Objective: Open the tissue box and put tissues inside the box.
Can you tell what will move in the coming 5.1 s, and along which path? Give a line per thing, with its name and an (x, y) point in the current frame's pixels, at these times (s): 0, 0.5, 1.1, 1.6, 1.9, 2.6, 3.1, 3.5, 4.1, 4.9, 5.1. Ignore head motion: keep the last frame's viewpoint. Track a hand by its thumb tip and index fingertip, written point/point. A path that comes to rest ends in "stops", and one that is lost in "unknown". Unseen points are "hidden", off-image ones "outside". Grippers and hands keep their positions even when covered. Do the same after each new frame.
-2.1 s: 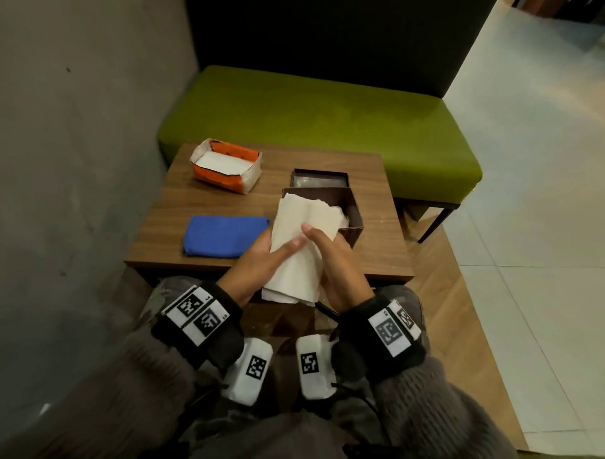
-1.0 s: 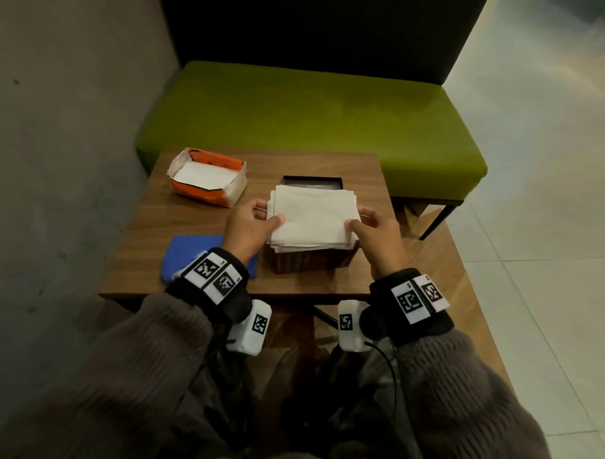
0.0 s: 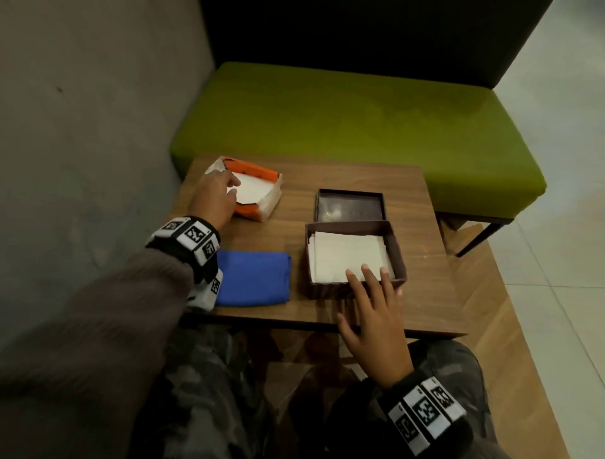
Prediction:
stack of white tissues: (251, 187) (253, 189) (253, 192) (252, 183) (252, 185) (254, 190) (233, 151) (254, 213) (305, 291) (304, 300) (334, 304)
left hand: (233, 189)/(237, 182) (251, 202)/(252, 185) (245, 198)/(239, 200) (241, 181)/(242, 186) (240, 185)/(240, 189) (245, 185)/(234, 197) (213, 143)/(217, 152) (228, 200)/(243, 192) (297, 287)/(298, 268) (298, 295)/(292, 275) (307, 321)/(306, 291)
right hand: (336, 316)/(349, 270) (330, 304)/(334, 272) (271, 295)/(271, 279) (268, 302)/(268, 286) (268, 301)/(267, 288) (268, 302)/(268, 289) (268, 299)/(268, 285) (277, 253)/(295, 234) (321, 285)/(320, 274) (311, 334)/(332, 292) (361, 318)/(357, 297)

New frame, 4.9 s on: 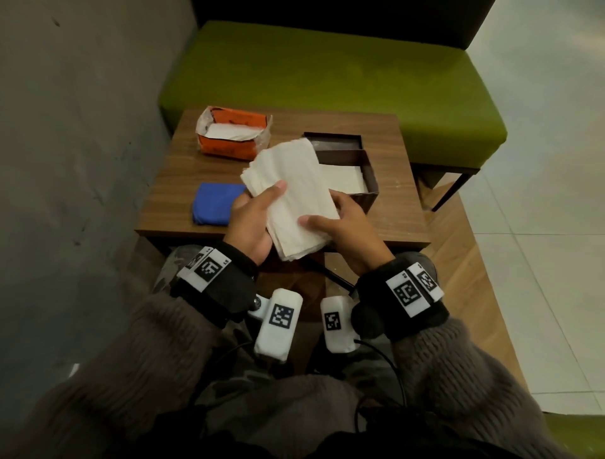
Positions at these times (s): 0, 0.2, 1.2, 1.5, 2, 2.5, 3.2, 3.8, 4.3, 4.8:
stack of white tissues: (291, 199) (316, 203) (334, 196) (337, 160) (327, 165) (340, 169) stops
stack of white tissues: (233, 133) (233, 133) (233, 133) (233, 133) (233, 133) (233, 133) (248, 139) (225, 102) (263, 153) (309, 206)
left hand: (286, 186)/(281, 175) (294, 206)/(293, 190) (293, 195)/(278, 172) (302, 159)/(293, 139) (321, 185)/(321, 180) (233, 138)/(237, 126) (246, 146)/(239, 143) (219, 100)/(211, 87) (250, 144)/(253, 134) (292, 181)/(278, 169)
right hand: (297, 217)/(314, 194) (337, 204)/(335, 197) (356, 196)/(357, 188) (363, 157)/(363, 148) (328, 183)/(332, 170) (301, 206)/(314, 193) (305, 195)/(313, 192) (304, 203)/(314, 190) (293, 149)/(304, 149) (321, 189)/(312, 184)

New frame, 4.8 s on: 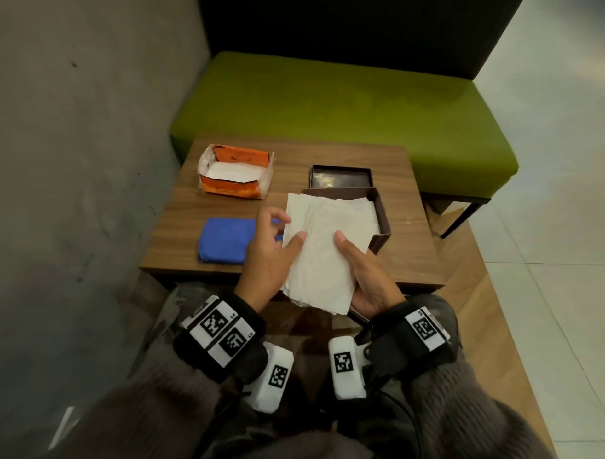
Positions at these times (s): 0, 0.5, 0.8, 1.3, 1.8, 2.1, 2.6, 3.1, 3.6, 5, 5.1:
stack of white tissues: (320, 254) (323, 254) (328, 259) (321, 262) (307, 251) (309, 257) (345, 204) (342, 212) (337, 212) stops
stack of white tissues: (234, 172) (234, 172) (234, 172) (234, 172) (234, 172) (234, 172) (234, 172) (234, 172) (234, 172) (221, 108) (231, 126)
left hand: (303, 228)/(289, 216) (314, 229)/(305, 227) (315, 236)/(294, 214) (326, 250)/(327, 232) (284, 241)/(289, 230) (293, 237)/(286, 230) (313, 199)/(308, 187) (318, 204)/(309, 188) (235, 171)/(239, 167) (214, 116)/(205, 101) (220, 133)/(222, 118)
right hand: (332, 235)/(322, 226) (338, 237)/(326, 226) (330, 240)/(325, 228) (321, 238)/(320, 227) (330, 240)/(333, 229) (322, 249)/(339, 232) (370, 203)/(387, 184) (374, 212)/(389, 197) (306, 254)/(314, 223) (307, 250)/(316, 218) (307, 238)/(321, 207)

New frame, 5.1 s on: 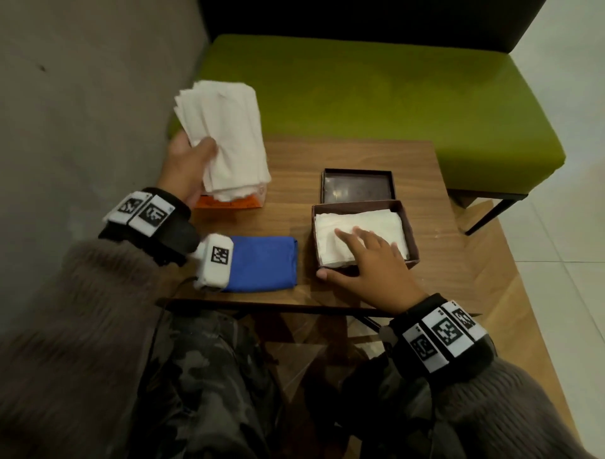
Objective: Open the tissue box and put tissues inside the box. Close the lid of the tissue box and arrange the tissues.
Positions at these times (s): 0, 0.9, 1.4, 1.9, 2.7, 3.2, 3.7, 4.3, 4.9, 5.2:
stack of white tissues: (225, 139) (335, 348) (357, 315) (320, 334) (367, 225) (361, 236) (356, 231) (369, 236) stops
left hand: (213, 146)/(215, 127) (327, 322)/(335, 302) (300, 352)/(314, 302) (305, 325)/(301, 306) (328, 217)/(324, 218) (338, 232)/(330, 201) (340, 239)/(338, 226) (310, 205)/(325, 192) (338, 207)/(335, 212) (323, 190)/(323, 181)
right hand: (319, 271)/(335, 227) (348, 320)/(346, 303) (381, 321)/(385, 289) (352, 334)/(343, 307) (410, 221)/(411, 221) (400, 230)/(414, 211) (350, 250)/(354, 229) (351, 277)/(352, 243) (352, 277)/(350, 240) (351, 276)/(352, 236)

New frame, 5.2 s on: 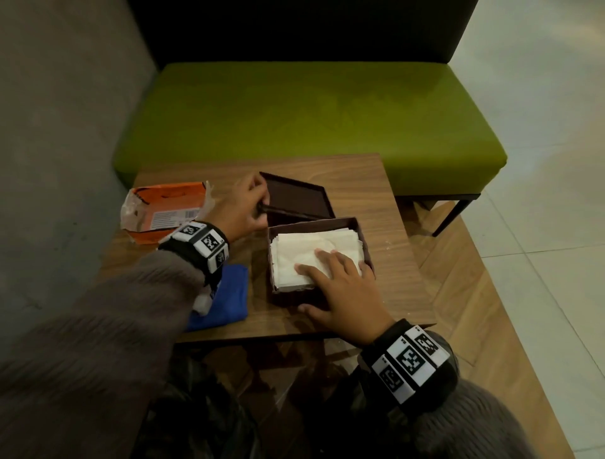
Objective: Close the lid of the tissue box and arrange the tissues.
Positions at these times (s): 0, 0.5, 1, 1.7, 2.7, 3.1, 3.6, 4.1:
dark brown tissue box lid: (296, 198) (314, 188) (318, 243) (319, 252) (320, 258) hidden hidden hidden
brown woven tissue box: (319, 260) (319, 260) (319, 260) (319, 270) (318, 229) (318, 266) (320, 270) (324, 270)
left hand: (266, 215)/(266, 206) (250, 160)/(251, 144) (271, 221)/(273, 223) (304, 231)/(280, 202) (280, 229)/(270, 235) (280, 301)/(277, 253) (317, 261)/(320, 249) (319, 253)/(318, 252)
right hand: (298, 303)/(297, 260) (359, 208)/(379, 187) (353, 221)/(361, 220) (334, 232)/(350, 200) (358, 224)/(375, 215) (346, 298)/(367, 251) (294, 280)/(347, 217) (296, 284)/(355, 221)

